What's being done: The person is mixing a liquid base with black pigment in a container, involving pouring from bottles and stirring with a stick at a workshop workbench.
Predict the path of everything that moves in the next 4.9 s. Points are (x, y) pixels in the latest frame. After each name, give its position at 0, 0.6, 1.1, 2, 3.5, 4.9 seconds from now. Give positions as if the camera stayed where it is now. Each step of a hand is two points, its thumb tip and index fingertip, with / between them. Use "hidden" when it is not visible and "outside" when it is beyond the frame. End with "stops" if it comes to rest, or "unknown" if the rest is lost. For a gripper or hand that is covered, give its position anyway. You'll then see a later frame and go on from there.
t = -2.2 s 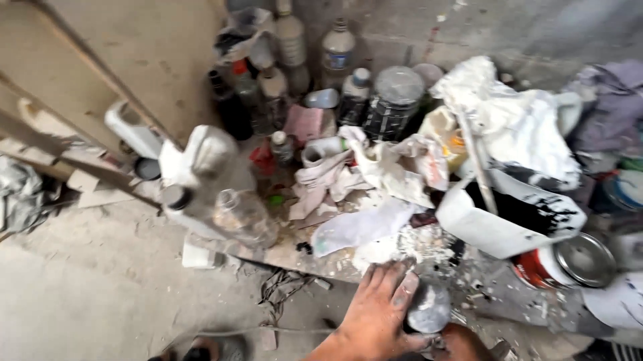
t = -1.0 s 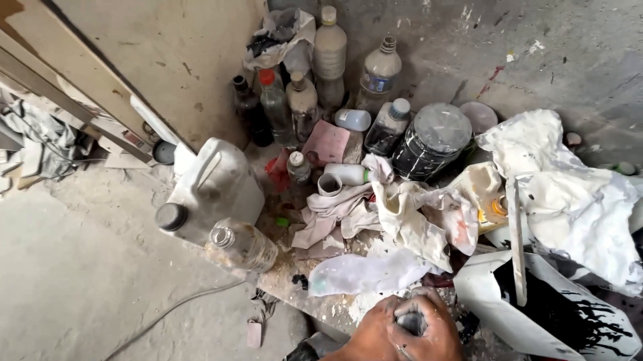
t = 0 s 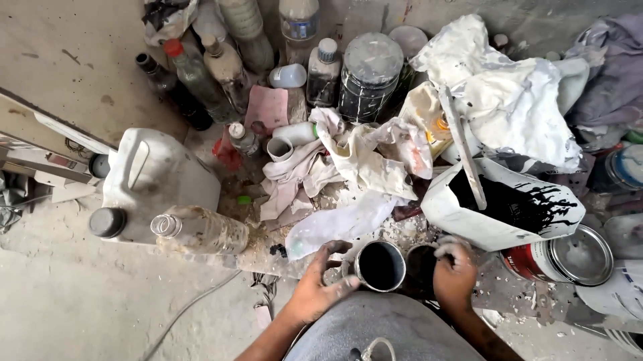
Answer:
cream and white straining cloth: (360, 199) (354, 175) (440, 109) (314, 172) (398, 240) (393, 231)
left hand: (358, 279)/(349, 245) (307, 243)/(313, 232) (359, 196)/(352, 173) (305, 203)/(313, 206) (398, 226)/(384, 230) (400, 301)/(385, 239)
right hand: (446, 261)/(438, 258) (361, 170)/(367, 159) (470, 123)/(446, 109) (341, 188)/(337, 185) (430, 286)/(415, 265) (419, 290)/(388, 286)

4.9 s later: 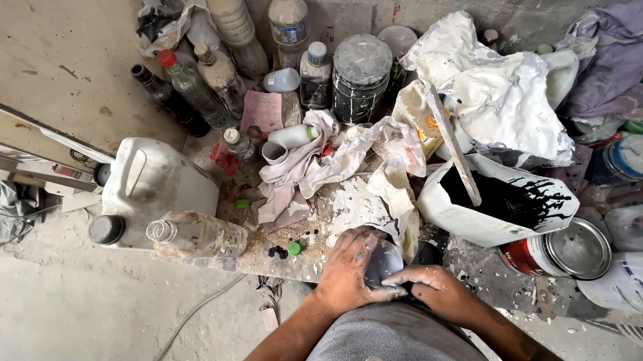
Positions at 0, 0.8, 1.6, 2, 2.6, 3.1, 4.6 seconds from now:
metal paint cup: (382, 267) (388, 273) (376, 267) (376, 264) (374, 266) (376, 264) (368, 271)
cream and white straining cloth: (390, 231) (393, 230) (391, 228) (392, 224) (388, 227) (391, 226) (374, 257)
flat stirring stick: (453, 148) (453, 148) (640, 157) (609, 186) (569, 185) outside (606, 242)
cut-open white jug of black paint: (497, 203) (497, 203) (497, 203) (497, 203) (487, 198) (494, 199) (444, 216)
left hand: (396, 301)/(379, 239) (402, 295)/(388, 243) (388, 291)/(373, 240) (391, 285)/(375, 236) (389, 286)/(375, 239) (390, 281)/(377, 235) (385, 292)/(368, 238)
right hand: (415, 288)/(384, 285) (407, 292)/(382, 281) (587, 164)/(601, 166) (548, 197)/(547, 193) (516, 189)/(508, 184) (551, 187)/(561, 184) (548, 186)/(522, 172)

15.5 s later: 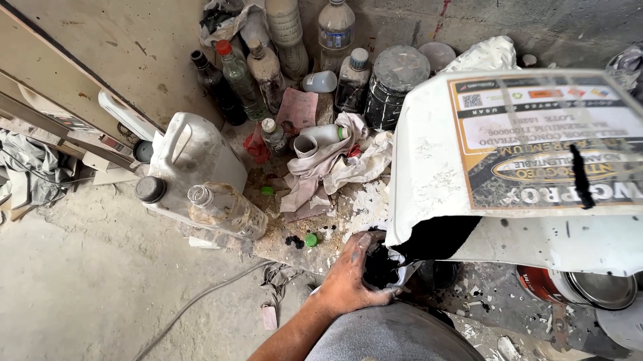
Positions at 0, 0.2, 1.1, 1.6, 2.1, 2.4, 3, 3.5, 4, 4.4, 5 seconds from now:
cream and white straining cloth: (388, 257) (387, 256) (392, 237) (397, 237) (394, 237) (394, 241) (393, 245) (394, 245) (394, 243) (400, 240) (401, 238)
flat stirring stick: hidden hidden outside (592, 190) stops
cut-open white jug of black paint: hidden hidden (526, 230) (511, 236) stops
left hand: (398, 294)/(377, 232) (397, 294)/(372, 232) (398, 296)/(369, 226) (401, 296)/(373, 219) (389, 301)/(353, 222) (357, 266)/(351, 246) (360, 296)/(357, 297) (355, 287)/(358, 287) (353, 290)/(356, 282) (353, 291)/(353, 277) (353, 288)/(355, 275)

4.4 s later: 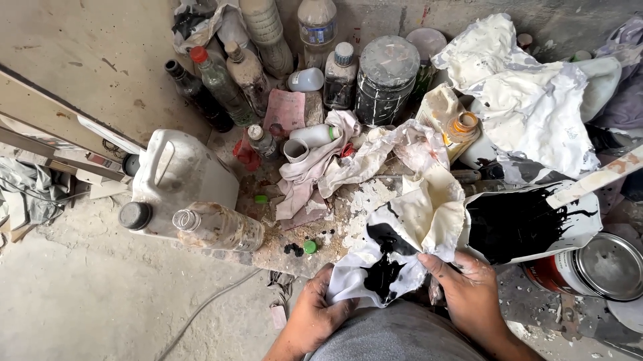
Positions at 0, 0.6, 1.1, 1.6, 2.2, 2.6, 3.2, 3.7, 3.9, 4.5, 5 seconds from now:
round grey cup lid: (447, 271) (447, 271) (447, 271) (447, 271) (443, 286) (563, 313) (370, 281) (365, 283) (367, 281) (367, 281) (353, 279)
cream and white straining cloth: (402, 237) (402, 235) (556, 134) (536, 168) (520, 181) stops
left hand: (356, 300)/(355, 285) (355, 299)/(357, 284) (436, 214)/(446, 191) (424, 200)/(434, 177) (367, 298)/(373, 243) (392, 304)/(369, 238) (383, 303)/(374, 249) (381, 298)/(378, 269) (378, 295)/(376, 269) (380, 295)/(378, 264) (387, 291)/(385, 281)
right hand: (422, 257)/(424, 259) (430, 256)/(427, 247) (595, 177)/(618, 152) (610, 229)/(616, 225) (459, 284)/(462, 278) (556, 278)/(526, 274) (376, 304)/(362, 264) (366, 288)/(357, 261) (366, 287)/(360, 261) (364, 289)/(360, 267) (356, 299)/(344, 278)

